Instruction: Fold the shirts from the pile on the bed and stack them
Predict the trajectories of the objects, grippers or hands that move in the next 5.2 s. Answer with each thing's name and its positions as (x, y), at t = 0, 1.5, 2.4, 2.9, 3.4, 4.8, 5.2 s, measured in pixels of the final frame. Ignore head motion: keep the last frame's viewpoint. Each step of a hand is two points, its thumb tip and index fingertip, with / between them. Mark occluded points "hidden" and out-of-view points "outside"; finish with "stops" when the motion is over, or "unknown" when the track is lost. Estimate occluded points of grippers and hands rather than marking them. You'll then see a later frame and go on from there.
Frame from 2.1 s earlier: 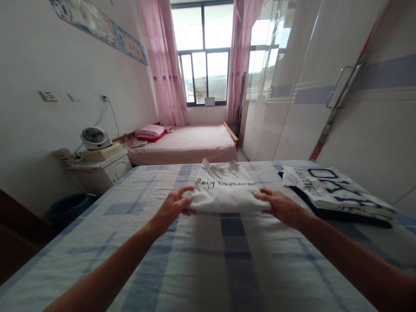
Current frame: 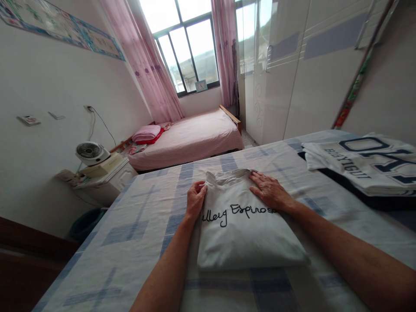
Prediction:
pale grey shirt with black script: (240, 220) (240, 218) (240, 218) (240, 218) (240, 218) (278, 172) (394, 63)
left hand: (207, 186)/(207, 184) (222, 195)/(217, 183) (217, 225)/(216, 213) (255, 280)/(264, 246) (250, 274)/(263, 244) (218, 220)/(216, 204) (218, 218)/(216, 206)
right hand: (251, 187)/(249, 177) (251, 184)/(250, 175) (263, 212)/(262, 197) (258, 210)/(255, 194) (247, 185)/(245, 176) (298, 162)/(295, 154) outside

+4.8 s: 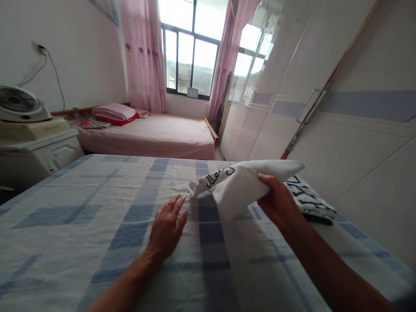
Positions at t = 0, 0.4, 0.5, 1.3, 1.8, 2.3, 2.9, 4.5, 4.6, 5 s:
pale grey shirt with black script: (240, 182) (309, 136) (309, 151) (292, 191) (292, 191) (292, 191) (292, 191) hidden (286, 177) (164, 200)
white shirt with large navy letters: (309, 196) (309, 196) (309, 196) (309, 196) (309, 196) (309, 196) (309, 196) hidden (284, 197) (183, 215)
black shirt with white trim: (317, 219) (317, 219) (317, 219) (317, 219) (317, 219) (317, 219) (317, 219) hidden (287, 207) (212, 204)
left hand: (186, 212)/(186, 198) (185, 211)/(184, 201) (186, 212)/(185, 202) (174, 199)/(174, 190) (164, 165)/(160, 162) (165, 168)/(163, 168) (169, 218)/(171, 206) (171, 220)/(174, 206) (171, 221)/(174, 206) (156, 202)/(158, 189)
right hand: (256, 174)/(256, 169) (322, 131)/(330, 122) (327, 152)/(333, 142) (224, 199)/(223, 190) (217, 166)/(221, 163) (215, 182)/(215, 173) (248, 201)/(244, 195) unknown

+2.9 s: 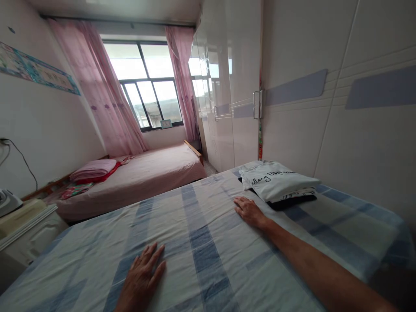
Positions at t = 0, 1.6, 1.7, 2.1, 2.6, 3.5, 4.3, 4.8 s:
pale grey shirt with black script: (274, 180) hidden (257, 173) (139, 250) (134, 255) outside outside outside
white shirt with large navy letters: (292, 195) hidden (259, 192) (166, 252) (160, 240) (120, 247) (117, 256) (78, 250)
black shirt with white trim: (291, 203) hidden (267, 202) (191, 234) (192, 223) (197, 226) (194, 225) (192, 227)
left hand: (162, 264)/(163, 248) (164, 264)/(165, 246) (164, 265)/(165, 247) (138, 254)/(140, 237) (124, 255)/(130, 244) outside (132, 246)/(133, 240) (63, 223)/(67, 223)

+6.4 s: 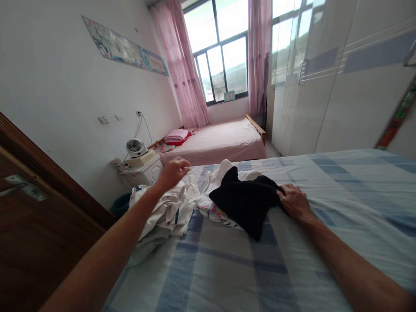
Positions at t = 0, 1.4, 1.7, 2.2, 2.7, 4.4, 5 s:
white shirt with colorful print: (218, 213) (135, 154) (168, 209) (159, 211) stops
white shirt with navy stripes: hidden (205, 205) (205, 205) (211, 202) (206, 164) (143, 189) (144, 195)
black shirt with white trim: (247, 199) (246, 201) (247, 200) (247, 201) (274, 165) hidden (266, 194)
left hand: (188, 170)/(189, 169) (87, 115)/(83, 109) (152, 184)/(151, 186) (210, 199)/(212, 202) (190, 148)/(191, 149) (164, 183)/(160, 176) (202, 217)/(204, 215)
right hand: (278, 190)/(277, 189) (279, 189)/(274, 189) (279, 190)/(274, 189) (270, 184)/(267, 179) (289, 135)/(285, 134) unknown

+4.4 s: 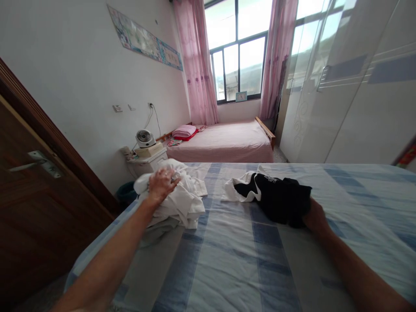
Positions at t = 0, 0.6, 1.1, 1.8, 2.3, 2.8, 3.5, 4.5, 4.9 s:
black shirt with white trim: hidden (274, 197) (271, 197) (261, 218) (297, 217) (289, 231) (296, 174) (283, 239) (282, 227)
left hand: (175, 175)/(172, 167) (209, 211)/(211, 210) (229, 200)/(232, 199) (246, 194)/(248, 192) (196, 193)/(196, 199) (208, 212)/(214, 201) (215, 141)/(218, 138) (234, 176)/(228, 182) (240, 169)/(238, 171)

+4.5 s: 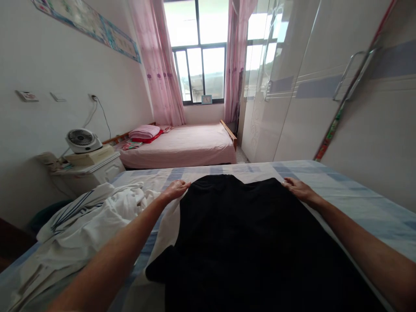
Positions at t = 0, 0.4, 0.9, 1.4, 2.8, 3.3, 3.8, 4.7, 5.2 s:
black shirt with white trim: (244, 247) (242, 236) (238, 225) (241, 237) (236, 230) (228, 265) (230, 247) (236, 233) (237, 233)
left hand: (193, 183)/(187, 191) (199, 175)/(199, 177) (180, 153)/(178, 150) (165, 294)/(183, 246) (177, 255)/(192, 246) outside/(171, 288) (190, 176)/(183, 179) (189, 179)/(190, 175) (190, 180)/(190, 177)
right hand: (282, 182)/(280, 182) (274, 184)/(274, 186) (266, 149)/(271, 144) unknown

